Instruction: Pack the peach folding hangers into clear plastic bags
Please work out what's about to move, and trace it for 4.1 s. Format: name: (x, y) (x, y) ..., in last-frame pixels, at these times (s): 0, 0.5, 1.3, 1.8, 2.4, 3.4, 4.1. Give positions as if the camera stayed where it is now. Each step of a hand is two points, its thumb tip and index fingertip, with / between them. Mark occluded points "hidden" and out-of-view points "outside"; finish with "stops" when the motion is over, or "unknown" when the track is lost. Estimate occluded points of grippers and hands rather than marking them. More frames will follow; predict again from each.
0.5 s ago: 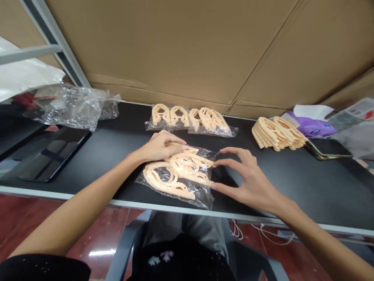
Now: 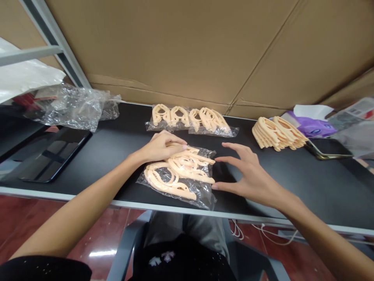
clear plastic bag of peach hangers: (178, 177) (177, 177) (193, 177) (220, 171) (218, 169) (207, 170) (210, 167)
peach folding hanger: (190, 167) (178, 167) hidden hidden hidden hidden hidden
left hand: (185, 147)/(187, 146) (187, 146)/(187, 146) (199, 167)/(200, 153) (230, 190)/(240, 175) (205, 199)/(212, 203) (181, 186)/(176, 175) (177, 155)/(179, 146)
right hand: (213, 184)/(213, 163) (206, 176)/(199, 166) (225, 173)/(218, 174) (255, 193)/(249, 193) (255, 194)/(254, 196) (239, 178)/(232, 179) (223, 203)/(215, 185)

